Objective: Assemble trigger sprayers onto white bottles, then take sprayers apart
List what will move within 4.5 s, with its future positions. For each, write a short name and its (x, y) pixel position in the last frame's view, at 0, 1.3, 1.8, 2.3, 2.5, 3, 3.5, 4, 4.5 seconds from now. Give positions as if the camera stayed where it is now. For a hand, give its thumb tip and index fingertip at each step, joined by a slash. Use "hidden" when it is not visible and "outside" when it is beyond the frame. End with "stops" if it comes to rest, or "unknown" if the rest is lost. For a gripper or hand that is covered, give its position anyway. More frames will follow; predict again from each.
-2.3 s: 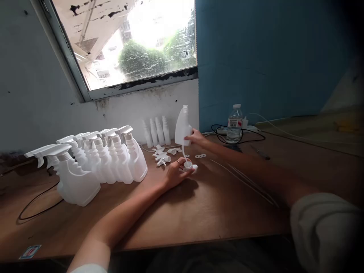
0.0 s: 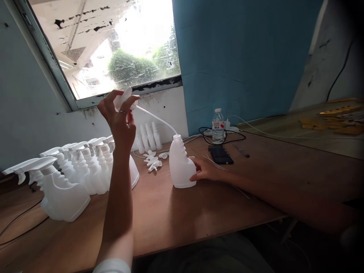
white trigger sprayer with tube: (125, 102) (173, 131) (173, 128) (179, 131) (179, 128) (178, 128) (176, 128) stops
left hand: (132, 108)/(138, 98) (173, 136)/(188, 122) (169, 131)/(177, 120) (181, 130)/(190, 123) (179, 128)/(183, 120) (179, 126)/(183, 123) (178, 126)/(180, 124) stops
right hand: (191, 181)/(185, 165) (190, 182)/(181, 164) (190, 182)/(181, 164) (189, 182)/(181, 165) (189, 182)/(180, 163) (183, 153)/(174, 146) (172, 140)/(171, 141) (168, 142)/(169, 139) (172, 139)/(169, 144)

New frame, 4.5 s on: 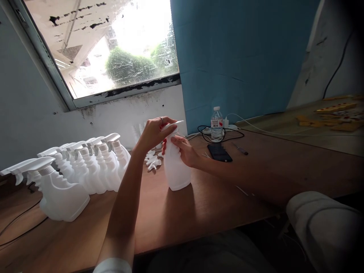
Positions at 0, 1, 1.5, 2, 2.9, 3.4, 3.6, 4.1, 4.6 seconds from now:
white plastic bottle: (177, 167) (177, 167) (177, 168) (174, 172) (172, 172) (135, 170) (117, 175) (83, 185) (81, 191)
white trigger sprayer with tube: (173, 127) (174, 127) (173, 128) (166, 135) (163, 134) (114, 126) (84, 135) (31, 151) (48, 157)
left hand: (177, 125)/(177, 123) (177, 126)/(177, 125) (175, 127)/(176, 126) (161, 111)/(174, 132) (157, 113)/(169, 139) (105, 103)/(123, 126) unknown
right hand: (171, 138)/(168, 142) (179, 129)/(164, 144) (178, 132)/(164, 143) (164, 166)/(161, 155) (164, 165)/(162, 156) (166, 204)/(152, 179) (166, 201)/(154, 182) (166, 200)/(155, 184) (166, 200)/(156, 186)

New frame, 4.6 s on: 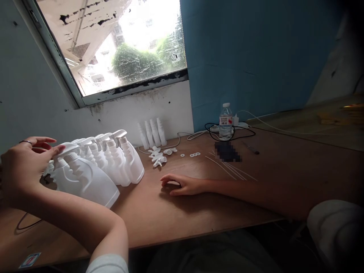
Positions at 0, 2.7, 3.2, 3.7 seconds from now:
white plastic bottle: (91, 184) (84, 189) stops
pile of white trigger sprayers: (159, 157) (163, 158) (167, 168) (167, 168)
left hand: (64, 150)/(55, 144) (167, 145)/(162, 151) (169, 151)/(163, 155) (153, 143)/(148, 140)

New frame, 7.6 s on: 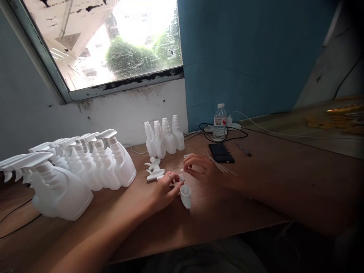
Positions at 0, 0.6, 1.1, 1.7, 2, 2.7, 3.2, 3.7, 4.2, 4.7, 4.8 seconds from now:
small white ring gasket: (183, 170) (176, 175) hidden hidden hidden hidden hidden hidden hidden hidden hidden
thin white dip tube: hidden hidden hidden hidden hidden (222, 174) (219, 178) (208, 168) (197, 148) (199, 147) (195, 148)
left hand: (182, 181)/(183, 181) (175, 179)/(179, 173) (176, 189)/(179, 184) (180, 193)/(182, 188) (181, 193)/(183, 189) (185, 196)/(186, 185) (185, 194)/(184, 182) (186, 198)/(186, 184) (187, 196)/(188, 182) stops
right hand: (187, 170)/(186, 171) (186, 189)/(183, 190) (186, 192)/(183, 190) (186, 193)/(183, 191) (185, 190)/(181, 190) (200, 160)/(206, 162) (211, 175)/(219, 174) (200, 163)/(207, 163) (197, 150)/(198, 150) (198, 151)/(198, 151) (193, 157)/(192, 155)

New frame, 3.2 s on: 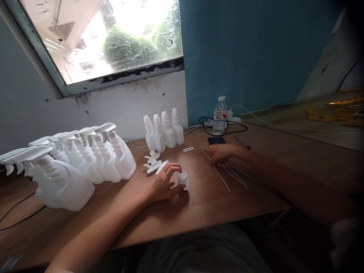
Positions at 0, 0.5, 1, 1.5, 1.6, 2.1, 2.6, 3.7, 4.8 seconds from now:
white plastic bottle: (150, 134) (150, 134) (150, 134) (150, 134) (150, 134) (150, 134) (150, 134) (144, 124) (177, 99)
white trigger sprayer: (183, 180) (184, 181) (183, 181) (183, 180) (183, 180) (183, 181) (184, 177) (185, 172) hidden
thin white dip tube: (217, 171) (207, 160) (196, 141) (197, 139) (194, 140) (179, 147) (180, 146) (170, 137) hidden
left hand: (183, 186)/(183, 174) (185, 189)/(185, 176) (185, 188)/(187, 175) (185, 188)/(187, 174) (185, 188)/(187, 174) (186, 188)/(186, 176) (180, 175)/(180, 164) (142, 133)/(139, 126) (163, 119)/(164, 103)
right hand: (209, 168)/(217, 166) (199, 156)/(205, 156) (195, 142)/(196, 143) (196, 143)/(196, 144) (192, 150)/(191, 148) (180, 171)/(186, 176) (182, 170)/(185, 174) (184, 170)/(175, 157) unknown

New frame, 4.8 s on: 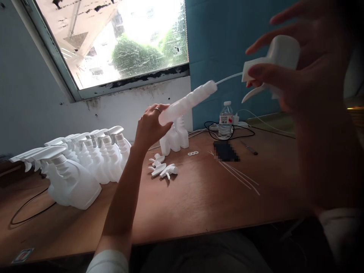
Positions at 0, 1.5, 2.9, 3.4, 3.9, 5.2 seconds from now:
white plastic bottle: (183, 105) (186, 163) (177, 161) (175, 167) stops
white trigger sprayer: hidden (176, 125) (163, 128) (164, 128) stops
left hand: (169, 123)/(170, 108) (176, 138)/(176, 117) unknown

